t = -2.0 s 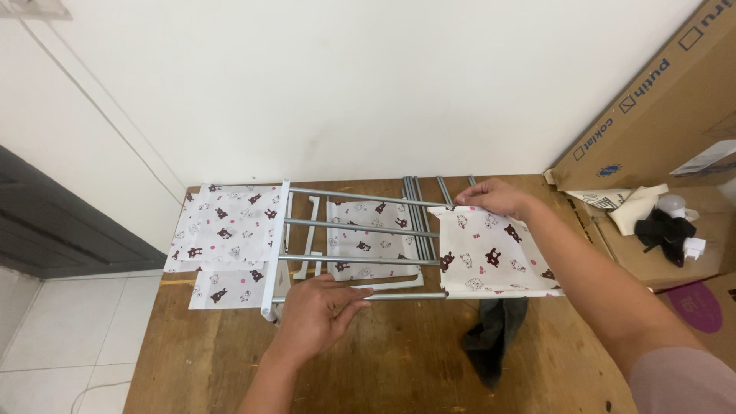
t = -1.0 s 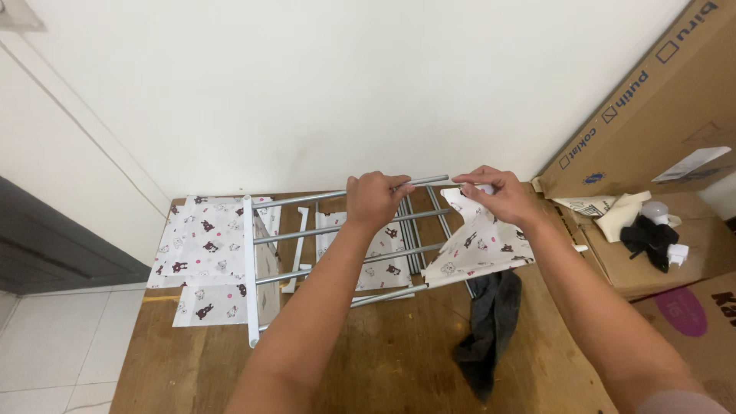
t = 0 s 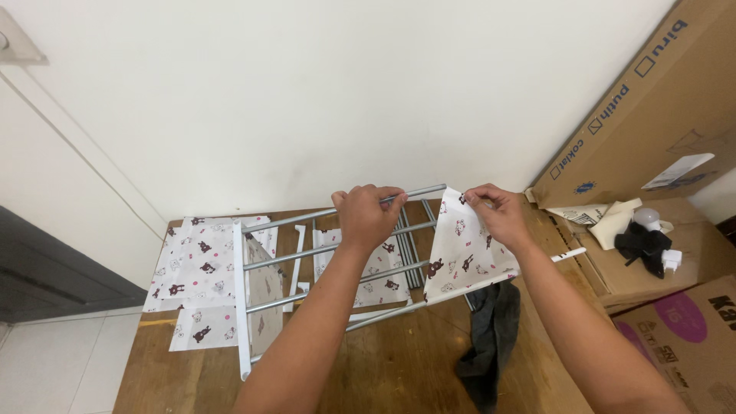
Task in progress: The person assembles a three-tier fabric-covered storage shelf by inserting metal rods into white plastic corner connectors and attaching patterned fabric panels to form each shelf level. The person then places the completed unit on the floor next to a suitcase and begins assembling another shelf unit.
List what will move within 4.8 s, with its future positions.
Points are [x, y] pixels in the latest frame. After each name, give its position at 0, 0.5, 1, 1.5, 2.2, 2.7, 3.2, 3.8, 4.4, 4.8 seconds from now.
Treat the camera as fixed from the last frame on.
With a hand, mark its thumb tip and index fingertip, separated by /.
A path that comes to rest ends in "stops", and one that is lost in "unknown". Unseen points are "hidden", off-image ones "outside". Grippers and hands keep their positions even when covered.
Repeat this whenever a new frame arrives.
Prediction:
metal rod frame with white connector and side panel: [311, 270] [310, 270] [307, 270] [303, 274] [263, 268] [389, 264] [399, 279] [405, 285] [411, 241] [413, 287]
bear-print fabric shelf panel: [466, 247] [466, 248] [473, 251] [479, 250] [485, 136] [478, 100] [419, 155] [424, 210] [427, 268] [429, 237]
left hand: [406, 197]/[401, 197] [406, 197]/[402, 198] [406, 201]/[404, 202] [413, 202]/[411, 193] [380, 136]/[374, 140] [371, 174]/[364, 181] [366, 245]/[363, 237] [369, 268]/[359, 267] [372, 295]/[370, 291] [374, 279]/[366, 271]
right hand: [468, 196]/[465, 197] [470, 195]/[467, 195] [461, 193]/[456, 189] [420, 200]/[416, 196] [496, 224]/[495, 210] [542, 154]/[535, 135] [476, 223]/[469, 215] [463, 257]/[463, 244] [453, 296]/[454, 287] [457, 291]/[456, 285]

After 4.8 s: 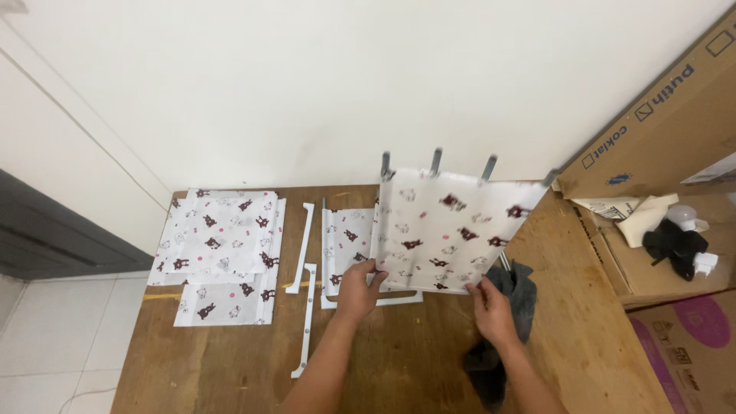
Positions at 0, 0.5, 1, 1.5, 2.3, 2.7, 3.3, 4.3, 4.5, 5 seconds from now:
metal rod frame with white connector and side panel: [425, 282] [350, 270] [247, 286] [207, 295] [278, 279] [286, 281] [290, 278] [292, 269] [296, 272] [300, 259]
bear-print fabric shelf panel: [446, 230] [430, 160] [349, 188] [301, 156] [379, 211] [380, 214] [382, 217] [396, 222] [399, 223] [393, 222]
bear-print side panel with white connector: [351, 241] [351, 241] [373, 271] [394, 218] [504, 205] [491, 228] [495, 228] [498, 245] [505, 245] [509, 248]
left hand: [385, 272]/[377, 262] [327, 250]/[342, 240] [212, 229]/[243, 231] [150, 210]/[184, 207] [271, 196]/[285, 207] [276, 200]/[291, 210] [283, 197]/[298, 211] [296, 189]/[309, 209] [304, 186]/[309, 213] [521, 228]/[520, 220]
right hand: [472, 288]/[471, 282] [414, 295]/[410, 283] [406, 316]/[404, 306] [450, 210]/[445, 210] [546, 211]/[526, 208] [528, 228]/[510, 225] [531, 225]/[512, 224] [518, 242]/[502, 238] [518, 248]/[507, 240] [521, 246]/[509, 236]

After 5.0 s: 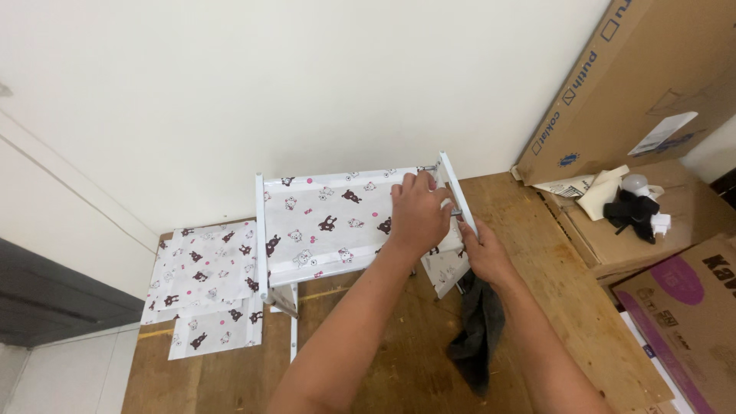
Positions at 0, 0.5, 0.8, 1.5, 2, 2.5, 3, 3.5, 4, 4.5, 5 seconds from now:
bear-print side panel with white connector: [457, 230] [459, 235] [460, 237] [459, 231] [460, 232] [464, 236] [465, 236] [465, 238] [460, 246] [460, 245] [464, 238]
left hand: [450, 206]/[449, 199] [454, 218]/[451, 214] [456, 215]/[456, 210] [441, 196]/[436, 194] [438, 192]/[436, 186] [455, 175]/[447, 174] [457, 172]/[450, 171] [457, 173]/[450, 173] [465, 216]/[459, 213] [463, 216]/[458, 215] [449, 192]/[447, 182]
right hand: [463, 225]/[455, 220] [464, 226]/[466, 203] [465, 224]/[468, 203] stops

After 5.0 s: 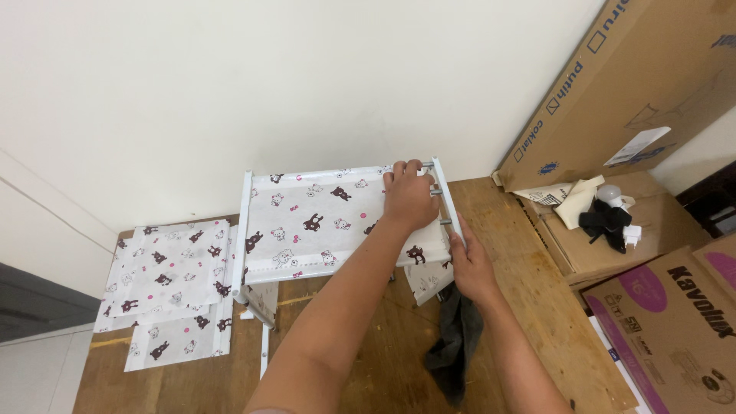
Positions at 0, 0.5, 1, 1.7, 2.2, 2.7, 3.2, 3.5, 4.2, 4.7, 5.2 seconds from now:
left hand: [432, 199]/[430, 188] [431, 195]/[432, 190] [437, 194]/[433, 195] [424, 173]/[423, 172] [425, 173]/[425, 168] [432, 195]/[432, 193] [436, 195]/[426, 169] [251, 191]/[224, 177] [249, 208]/[225, 183] [238, 192]/[232, 180] [232, 194]/[227, 178]
right hand: [453, 235]/[457, 213] [451, 237]/[454, 213] [454, 240]/[457, 216] [454, 242]/[456, 219] [453, 241]/[455, 219] [453, 241]/[455, 219] [452, 242]/[451, 220] [455, 238]/[453, 221] [433, 188]/[428, 158] [437, 154]/[421, 153] [436, 152]/[411, 156]

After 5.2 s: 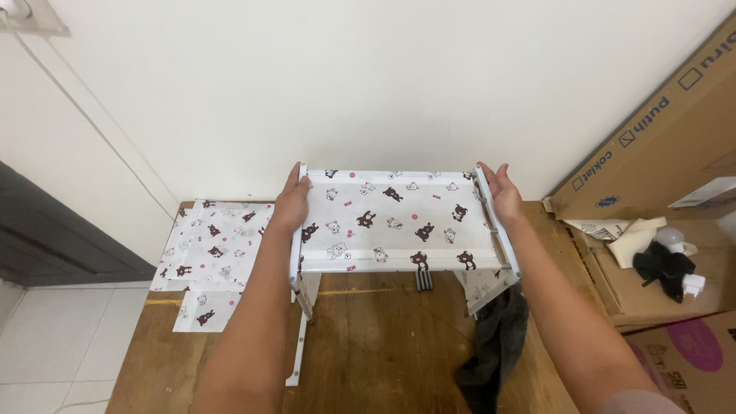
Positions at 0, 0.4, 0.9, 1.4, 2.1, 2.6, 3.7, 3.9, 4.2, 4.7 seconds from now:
metal rod frame with white connector and side panel: [297, 259] [300, 261] [303, 260] [301, 259] [302, 258] [305, 263] [222, 290] [125, 348] outside outside
bear-print fabric shelf panel: [394, 221] [399, 224] [400, 223] [400, 223] [400, 222] [401, 218] [340, 224] [243, 233] [99, 286] outside
bear-print side panel with white connector: [495, 270] [501, 277] [494, 276] [493, 276] [491, 275] [488, 275] [442, 282] [362, 268] [239, 297] outside
left hand: [304, 179]/[299, 163] [293, 181]/[315, 189] [301, 187]/[304, 179] [302, 199]/[307, 204] [274, 207]/[298, 209] [329, 318]/[307, 301] [227, 355]/[227, 351] [155, 413]/outside outside outside
right hand: [504, 166]/[474, 168] [547, 202]/[501, 193] [538, 202]/[497, 191] [500, 212]/[501, 195] [539, 198]/[506, 197] [464, 305]/[482, 292] [398, 302]/[404, 307] [345, 293]/[349, 294] [258, 295]/[259, 294] [50, 372]/[56, 365]

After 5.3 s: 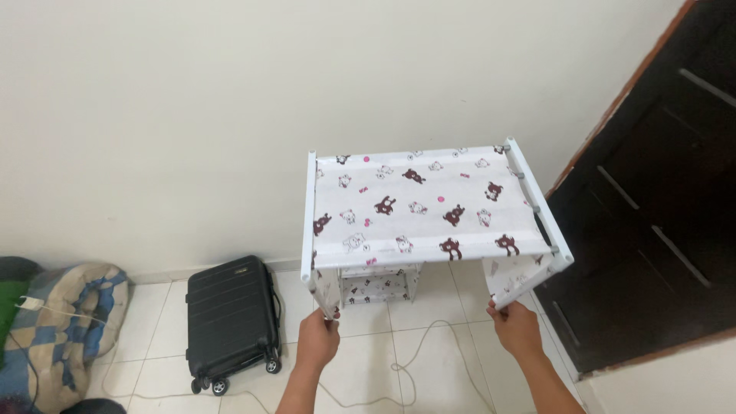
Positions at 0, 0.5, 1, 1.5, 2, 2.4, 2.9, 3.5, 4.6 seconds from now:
metal rod frame with white connector and side panel: [319, 274] [304, 212] [310, 181] [317, 169] [320, 160] [321, 162] [321, 161] [318, 163] [303, 177]
bear-print fabric shelf panel: [420, 205] [382, 146] [383, 143] [397, 145] [393, 141] [393, 139] [396, 139] [398, 135] [403, 116]
bear-print side panel with white connector: [523, 267] [458, 190] [434, 202] [443, 219] [437, 213] [435, 210] [435, 211] [439, 204] [448, 189]
left hand: [335, 320]/[335, 313] [332, 246]/[329, 243] [331, 239]/[327, 231] [333, 238]/[329, 229] [333, 234]/[330, 223] [335, 236]/[332, 226] [335, 238]/[333, 228] [334, 238]/[331, 233] [333, 189]/[334, 183]
right hand: [490, 309]/[493, 307] [446, 232]/[447, 228] [431, 237]/[434, 234] [439, 236]/[441, 232] [440, 229]/[443, 225] [443, 229]/[446, 225] [441, 229]/[445, 225] [443, 230]/[446, 226] [435, 186]/[429, 186]

